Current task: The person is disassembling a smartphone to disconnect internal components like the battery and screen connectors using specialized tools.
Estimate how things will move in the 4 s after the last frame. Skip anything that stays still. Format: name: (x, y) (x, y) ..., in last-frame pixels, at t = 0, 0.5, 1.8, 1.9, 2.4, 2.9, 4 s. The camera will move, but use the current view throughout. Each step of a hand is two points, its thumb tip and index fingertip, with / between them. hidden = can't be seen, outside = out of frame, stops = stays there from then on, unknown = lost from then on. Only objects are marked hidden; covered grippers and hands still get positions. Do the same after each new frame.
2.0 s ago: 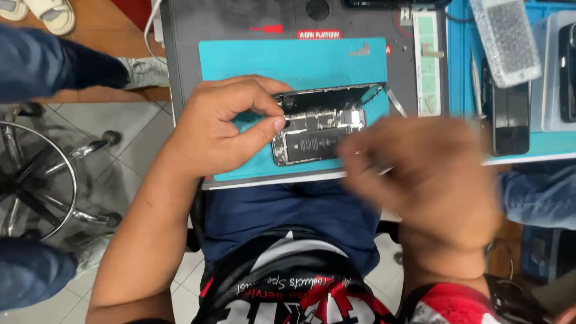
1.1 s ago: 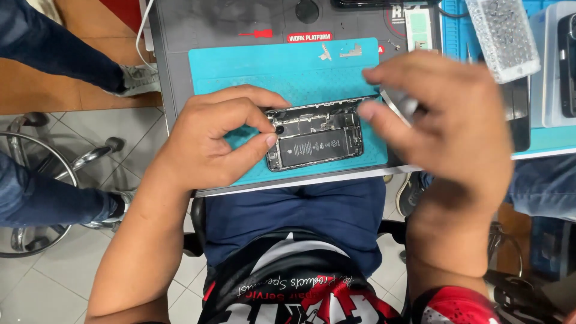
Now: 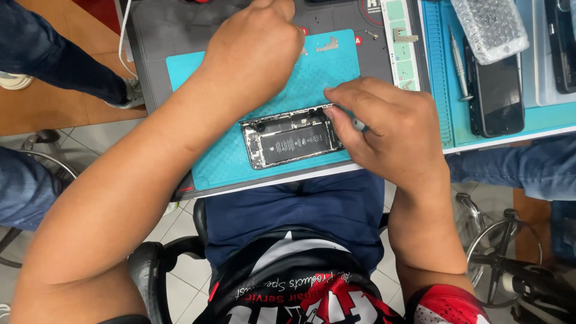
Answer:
phone display assembly: (290, 113) (288, 113) (295, 97) stops
gray precision screwdriver: (358, 124) (357, 124) (447, 145) (422, 151) (288, 164) (280, 160) (280, 159)
left hand: (290, 39)/(274, 52) (276, 47)/(272, 55) (248, 115)/(256, 86) (247, 113)/(255, 84) (241, 108)/(249, 76) (239, 107)/(248, 71) (240, 108)/(249, 72)
right hand: (329, 105)/(328, 96) (329, 105)/(329, 94) (477, 144)/(449, 121) (430, 155)/(429, 145) (286, 181)/(285, 164) (278, 174)/(276, 159) (276, 173)/(275, 160)

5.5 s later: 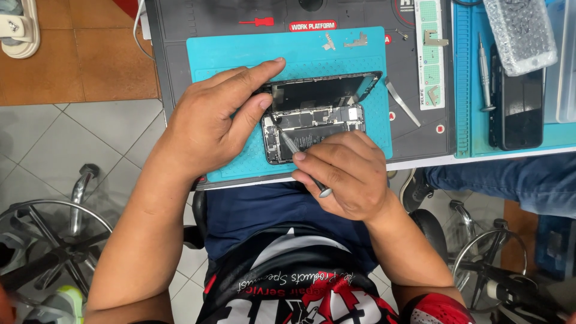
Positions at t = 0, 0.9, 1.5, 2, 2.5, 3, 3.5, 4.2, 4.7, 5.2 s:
gray precision screwdriver: (301, 158) (303, 159) (302, 160) (302, 159) (301, 159) (304, 161) (504, 99) (459, 117) stops
left hand: (265, 99)/(278, 63) (265, 100)/(277, 64) (265, 99)/(277, 64) (265, 99)/(277, 64) (265, 100)/(277, 65) (265, 100)/(279, 66) (272, 101)/(285, 75) (273, 101)/(289, 73) (266, 101)/(285, 75) (270, 107)/(283, 97)
right hand: (295, 172)/(296, 159) (297, 173)/(298, 160) (296, 172)/(297, 160) (295, 174)/(297, 161) (295, 172)/(296, 160) (297, 174)/(299, 163) (502, 117)/(505, 124) (531, 5)/(532, 8) unknown

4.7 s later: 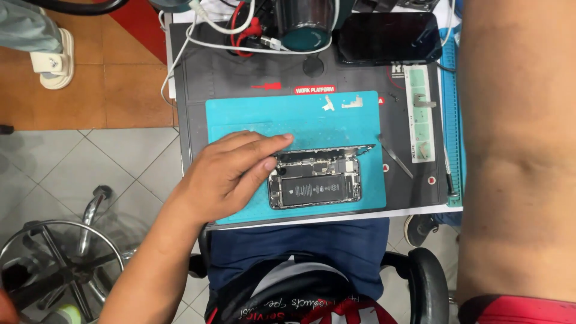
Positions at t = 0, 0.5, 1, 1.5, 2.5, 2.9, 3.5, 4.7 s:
phone display assembly: (322, 152) (326, 159) (326, 165) (324, 156) (320, 154) (320, 154) (321, 154) (321, 166)
metal tweezers: hidden hidden (460, 151) (352, 222) (320, 222) (318, 220) (318, 220) (376, 85)
left hand: (270, 161)/(288, 140) (273, 169)/(285, 157) (275, 175)/(287, 166) (272, 164)/(287, 150) (273, 166)/(290, 142) (274, 165)/(290, 142) (273, 165)/(290, 141) (274, 173)/(292, 162)

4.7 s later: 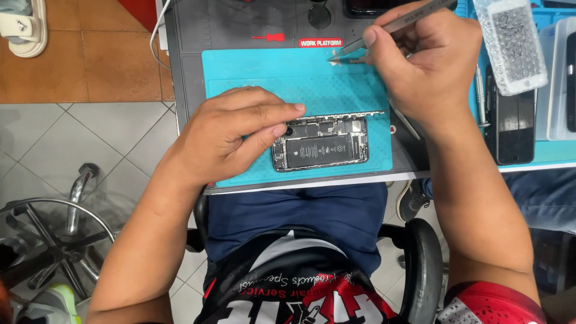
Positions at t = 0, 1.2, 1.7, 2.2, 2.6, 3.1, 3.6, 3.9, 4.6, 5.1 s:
phone display assembly: (331, 117) (334, 109) (334, 110) (333, 107) (331, 106) (331, 106) (330, 106) (331, 106) (333, 107) (336, 109)
metal tweezers: (392, 29) (503, 132) (470, 106) (468, 114) stops
left hand: (281, 126)/(301, 113) (282, 119)/(295, 94) (283, 119)/(296, 95) (279, 116)/(292, 88) (277, 116)/(292, 87) (279, 117)/(293, 87) (279, 116)/(292, 87) (278, 117)/(292, 88) (280, 117)/(295, 89) (283, 117)/(299, 95)
right hand: (373, 26)/(372, 34) (502, 148)/(511, 139) (451, 137)/(457, 120) (356, 145)/(355, 139) (344, 140)/(339, 138) (341, 138)/(338, 140) (343, 140)/(341, 132) (349, 143)/(345, 128) (390, 170)/(350, 131) (384, 175)/(348, 132)

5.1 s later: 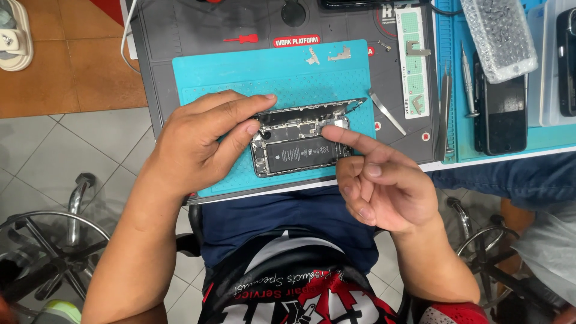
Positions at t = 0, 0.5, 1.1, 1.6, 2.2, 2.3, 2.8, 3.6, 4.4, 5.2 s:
flat metal pry tool: (388, 113) (388, 113) (388, 113) (388, 113) (388, 113) (388, 113) hidden hidden (283, 146) (280, 148)
right hand: (366, 176)/(328, 133) (367, 174)/(327, 133) (365, 179)/(335, 130) (376, 195)/(357, 180) (418, 144)/(417, 139) (405, 131)/(403, 122) (386, 101)/(391, 100) (320, 172)/(308, 161) (280, 149)/(273, 144) (274, 152)/(268, 144)

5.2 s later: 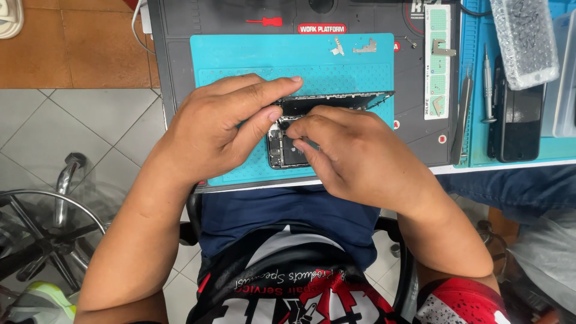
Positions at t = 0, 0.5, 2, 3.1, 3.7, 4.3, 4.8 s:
phone display assembly: (333, 103) (333, 103) (330, 93) (331, 93) (332, 94) (324, 89) (273, 30)
flat metal pry tool: (306, 141) (314, 144) (334, 203) (375, 144) (373, 144) (343, 163) (344, 164)
left hand: (275, 110)/(296, 83) (275, 109)/(296, 82) (275, 101)/(290, 69) (274, 103)/(288, 80) (275, 102)/(288, 80) (269, 91)/(279, 67) (210, 54)/(210, 16)
right hand: (298, 145)/(292, 136) (304, 147)/(294, 135) (333, 208)/(326, 201) (373, 149)/(367, 144) (370, 147)/(364, 138) (343, 175)/(340, 173) (344, 174)/(342, 172)

